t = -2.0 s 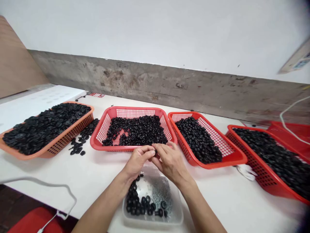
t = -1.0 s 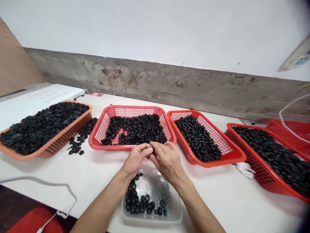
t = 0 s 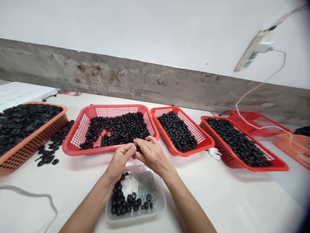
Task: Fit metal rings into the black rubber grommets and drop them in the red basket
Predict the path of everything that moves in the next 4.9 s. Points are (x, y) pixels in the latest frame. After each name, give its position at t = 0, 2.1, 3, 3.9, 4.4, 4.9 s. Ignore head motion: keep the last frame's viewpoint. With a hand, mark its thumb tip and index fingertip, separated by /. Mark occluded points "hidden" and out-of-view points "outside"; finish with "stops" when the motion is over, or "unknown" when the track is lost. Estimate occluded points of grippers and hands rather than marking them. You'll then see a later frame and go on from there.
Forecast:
left hand: (137, 146)/(140, 150) (121, 146)/(122, 145) (104, 169)/(107, 169) (105, 169)/(106, 170) (101, 174)/(106, 169) (99, 176)/(104, 172)
right hand: (136, 149)/(134, 141) outside/(92, 226) (188, 194)/(182, 189) (179, 192)/(175, 192) (178, 193)/(175, 193) (179, 199)/(176, 198)

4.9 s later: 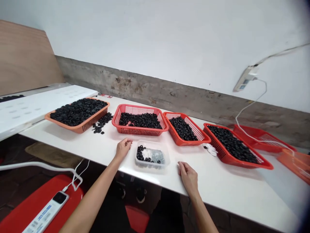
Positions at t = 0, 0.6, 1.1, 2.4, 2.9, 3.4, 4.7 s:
black rubber grommet: hidden hidden (146, 153) (139, 147) (140, 148) (147, 147) (146, 142)
small metal ring: hidden hidden hidden hidden hidden (149, 146) (152, 138)
left hand: (130, 143)/(132, 143) (136, 142)/(136, 143) (136, 143)/(136, 144) (140, 146)/(142, 147) (141, 148)/(142, 147) (146, 149)/(149, 144) (147, 141)/(145, 140)
right hand: (180, 163)/(178, 167) (149, 148)/(144, 149) (149, 153)/(148, 153) (149, 146)/(146, 148) (148, 149)/(146, 151) (151, 147)/(150, 149) (153, 137)/(152, 140)

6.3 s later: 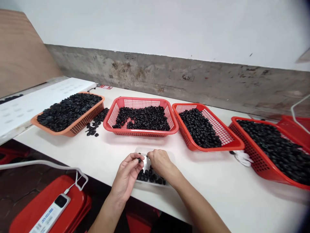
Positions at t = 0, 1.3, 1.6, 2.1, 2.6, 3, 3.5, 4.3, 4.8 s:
black rubber grommet: (140, 160) (138, 161) (136, 161) (137, 161) (144, 169) (162, 151) (159, 129) (175, 123) (175, 121)
small metal ring: hidden (173, 174) (206, 209) (207, 213) (193, 183) (178, 150) (161, 128) (177, 121) (176, 119)
left hand: (139, 159)/(139, 157) (137, 159)/(138, 156) (136, 160)/(137, 155) (136, 161)/(137, 155) (144, 167)/(146, 163) (164, 149)/(165, 146) (160, 128)/(161, 131) (176, 123)/(177, 117) (176, 121)/(176, 115)
right hand: (154, 157)/(152, 159) (173, 178)/(173, 175) (205, 210)/(205, 209) (206, 213)/(204, 209) (207, 203)/(207, 202) (180, 150)/(176, 148) (164, 131)/(156, 126) (182, 123)/(177, 120) (179, 123)/(173, 119)

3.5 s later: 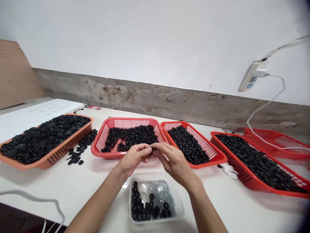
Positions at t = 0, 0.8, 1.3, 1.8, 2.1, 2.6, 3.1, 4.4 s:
black rubber grommet: (153, 150) (167, 143) (166, 140) (166, 141) (168, 142) stops
small metal ring: (155, 149) (169, 140) (168, 139) hidden hidden hidden hidden hidden
left hand: (154, 149)/(155, 152) (168, 143)/(168, 136) (168, 140)/(166, 135) (167, 139)/(166, 137) (169, 140)/(170, 142) (170, 141)/(169, 146) (171, 142)/(171, 147) (167, 142)/(168, 144)
right hand: (158, 152)/(150, 147) (173, 142)/(168, 139) (170, 142)/(165, 138) (168, 143)/(164, 135) (167, 144)/(164, 135) (164, 145)/(163, 137) (166, 144)/(164, 138) (166, 143)/(164, 136)

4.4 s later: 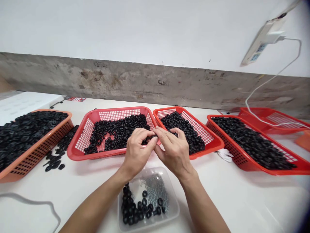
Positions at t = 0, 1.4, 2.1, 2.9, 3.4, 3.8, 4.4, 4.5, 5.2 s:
left hand: (157, 137)/(159, 139) (159, 139)/(158, 143) (164, 143)/(169, 144) (160, 138)/(164, 140) (160, 139)/(163, 143) (163, 139)/(165, 146) (163, 138)/(165, 148) (163, 137)/(164, 149) (127, 119)/(114, 108)
right hand: (156, 138)/(152, 131) (153, 143)/(150, 130) (160, 143)/(154, 133) (154, 140)/(153, 130) (154, 141)/(153, 131) (159, 140)/(157, 133) (158, 142)/(155, 140) (158, 142)/(155, 140) (183, 125)/(180, 122)

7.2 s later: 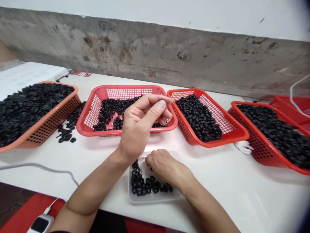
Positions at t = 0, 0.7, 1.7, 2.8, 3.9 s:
black rubber grommet: hidden (191, 137) hidden (170, 112) (185, 128)
left hand: (165, 102)/(173, 103) (205, 147)/(211, 141) (186, 116)/(179, 123) (174, 113)/(176, 105) (187, 131)/(194, 123)
right hand: (154, 162)/(154, 166) (195, 140)/(188, 143) (149, 160)/(145, 163) (188, 125)/(187, 123) (189, 129)/(184, 116)

